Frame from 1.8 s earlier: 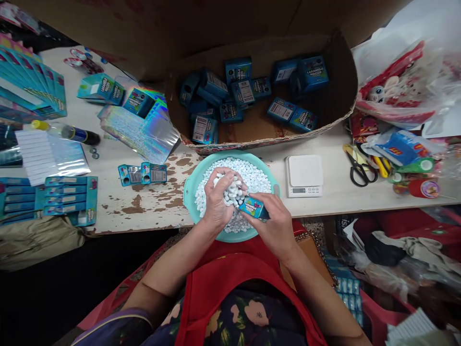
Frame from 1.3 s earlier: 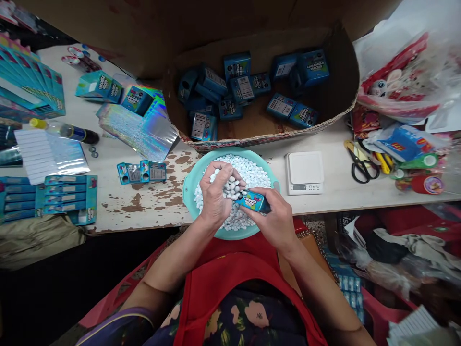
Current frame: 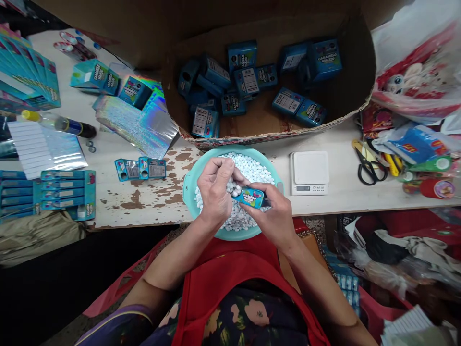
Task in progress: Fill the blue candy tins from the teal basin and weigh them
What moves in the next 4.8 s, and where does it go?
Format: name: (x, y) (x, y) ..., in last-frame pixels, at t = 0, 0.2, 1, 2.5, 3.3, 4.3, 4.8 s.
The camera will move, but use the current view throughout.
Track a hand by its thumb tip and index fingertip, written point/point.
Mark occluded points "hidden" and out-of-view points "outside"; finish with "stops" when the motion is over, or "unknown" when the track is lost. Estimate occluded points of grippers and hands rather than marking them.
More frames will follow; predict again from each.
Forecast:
blue candy tin: (250, 197) (250, 199) (253, 204) (245, 200) (245, 198) (245, 194) (288, 194)
left hand: (230, 158)/(232, 169) (229, 159)/(234, 170) (210, 158)/(220, 165) (217, 166)/(219, 176) (227, 164)/(225, 177) (211, 161)/(216, 175) (247, 193)/(242, 185)
right hand: (244, 201)/(248, 188) (244, 202)/(247, 189) (250, 211)/(257, 196) (239, 202)/(243, 190) (239, 202)/(245, 191) (241, 203)/(250, 188) (284, 203)/(299, 188)

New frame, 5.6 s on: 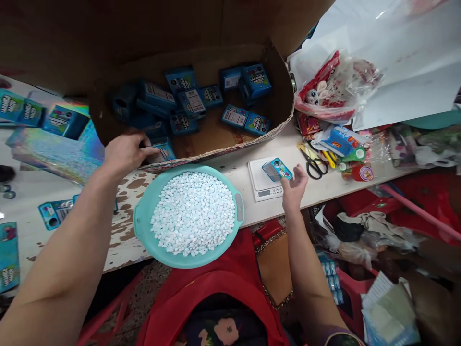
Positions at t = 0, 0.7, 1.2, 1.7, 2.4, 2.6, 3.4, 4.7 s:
blue candy tin: (278, 171) (277, 170) (277, 170) (277, 170) (215, 213) (215, 210) (274, 171) (270, 172)
blue candy tin: (161, 152) (223, 226) (256, 199) (243, 192) stops
left hand: (162, 145)/(146, 145) (192, 205)/(192, 203) (203, 201)/(202, 202) (198, 200)/(198, 201) (187, 185)/(202, 189) (192, 190)/(200, 191) (196, 197)/(197, 192) (199, 189)/(206, 187)
right hand: (283, 176)/(296, 169) (215, 244)/(224, 225) (249, 200)/(259, 193) (277, 188)/(299, 177) (219, 218)/(214, 207) (221, 216)/(218, 205) (275, 181)/(289, 172) (268, 181)/(278, 170)

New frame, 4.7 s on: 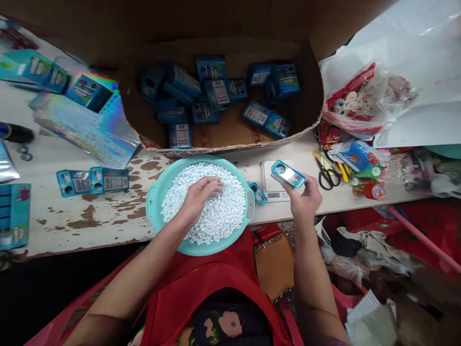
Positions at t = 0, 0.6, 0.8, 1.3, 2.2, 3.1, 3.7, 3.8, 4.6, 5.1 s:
blue candy tin: (288, 175) (241, 197) (238, 200) (235, 201) (176, 198) (124, 172) stops
blue candy tin: (258, 194) hidden hidden hidden hidden (277, 201) (237, 215) (233, 217) (218, 220) (218, 220)
left hand: (218, 180)/(222, 180) (212, 177)/(227, 179) (210, 181)/(220, 181) (205, 184)/(216, 185) (175, 212)/(172, 189) (204, 185)/(201, 181) (206, 179)/(207, 186) (201, 181)/(204, 188) (192, 187)/(192, 192) (193, 189)/(193, 196)
right hand: (285, 184)/(296, 174) (254, 203)/(248, 192) (252, 206)/(245, 194) (247, 205)/(242, 194) (225, 204)/(236, 176) (280, 203)/(290, 195) (233, 222)/(241, 206) (227, 223)/(235, 208) (208, 223)/(214, 208) (207, 224)/(215, 209)

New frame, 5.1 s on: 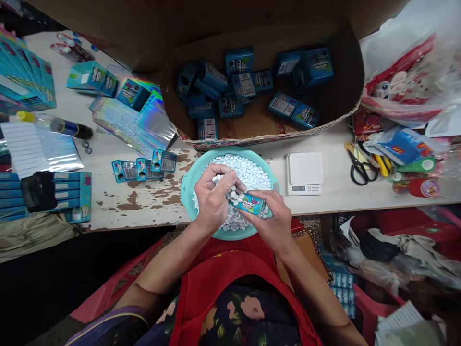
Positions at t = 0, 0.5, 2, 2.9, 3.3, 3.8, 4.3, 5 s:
blue candy tin: (251, 204) (247, 201) (257, 205) (245, 207) (239, 206) (243, 206) (240, 200) (322, 170)
left hand: (235, 171)/(233, 178) (237, 172)/(235, 179) (233, 179)/(231, 188) (228, 179)/(226, 187) (227, 178)/(225, 184) (222, 172)/(218, 183) (227, 172)/(225, 180) (249, 169)/(252, 158)
right hand: (241, 208)/(248, 194) (240, 206)/(247, 192) (253, 212)/(260, 198) (242, 213)/(247, 200) (238, 211)/(244, 199) (239, 213)/(248, 198) (235, 207)/(243, 193) (324, 172)/(336, 169)

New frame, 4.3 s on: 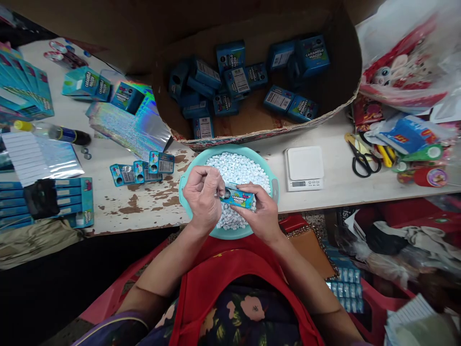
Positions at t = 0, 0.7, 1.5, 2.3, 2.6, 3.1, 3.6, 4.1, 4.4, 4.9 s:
blue candy tin: (237, 198) (323, 164) (320, 162) (320, 162) (320, 162) (324, 160) (276, 177) (239, 186) (140, 187) (148, 192)
blue candy tin: (237, 83) (237, 83) (238, 71) (308, 207) (285, 196) (287, 196) (287, 196) (287, 196) (287, 196) (293, 195)
left hand: (219, 169)/(218, 179) (245, 166)/(247, 154) (250, 91)/(244, 80) (282, 192)/(279, 179) (248, 177)/(244, 173) (252, 168)/(249, 169) (242, 157)/(251, 158) (233, 198)/(229, 179) (150, 190)/(127, 193) (176, 195)/(159, 188)
right hand: (232, 205)/(239, 190) (324, 166)/(337, 162) (337, 204)/(342, 200) (298, 209)/(307, 201) (283, 201)/(289, 192) (320, 165)/(332, 161) (285, 184)/(283, 171) (252, 198)/(262, 172) (305, 192)/(314, 181) (286, 196)/(295, 190)

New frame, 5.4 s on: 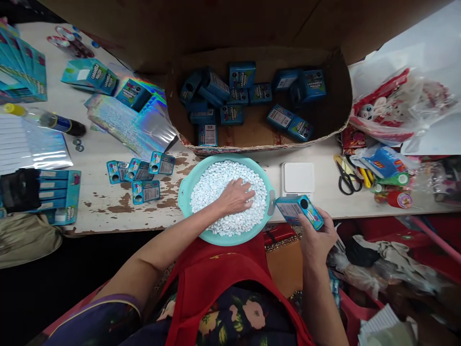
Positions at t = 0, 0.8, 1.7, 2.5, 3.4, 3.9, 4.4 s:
blue candy tin: (300, 211) (249, 216) (246, 209) (243, 210) (266, 210) (260, 210) (250, 215)
left hand: (252, 202)/(252, 199) (238, 184)/(235, 187) (236, 175)/(233, 182) (232, 180)/(234, 180) (252, 191)/(246, 186) (241, 182)/(240, 190) (235, 183)/(232, 186)
right hand: (298, 213)/(308, 208) (243, 216)/(247, 207) (238, 212)/(243, 200) (235, 214)/(240, 200) (261, 215)/(268, 203) (254, 215)/(260, 202) (243, 216)/(245, 204)

